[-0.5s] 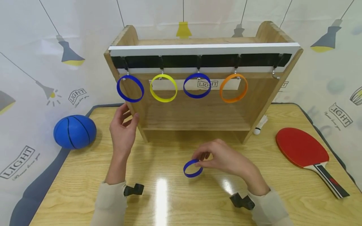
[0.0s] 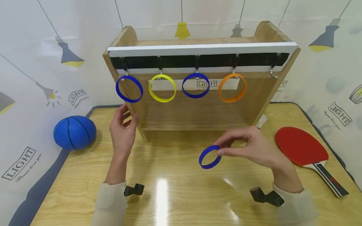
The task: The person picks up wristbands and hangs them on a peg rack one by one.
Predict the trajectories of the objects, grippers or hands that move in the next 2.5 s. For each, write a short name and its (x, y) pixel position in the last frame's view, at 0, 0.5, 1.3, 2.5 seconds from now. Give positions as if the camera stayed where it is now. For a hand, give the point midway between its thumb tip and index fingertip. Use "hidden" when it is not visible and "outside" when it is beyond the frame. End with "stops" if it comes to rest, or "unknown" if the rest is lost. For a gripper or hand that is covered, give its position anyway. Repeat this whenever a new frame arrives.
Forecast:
blue silicone wristband: (210, 157) (270, 87) (267, 85) hidden
right hand: (218, 147) (279, 87) (280, 84) unknown

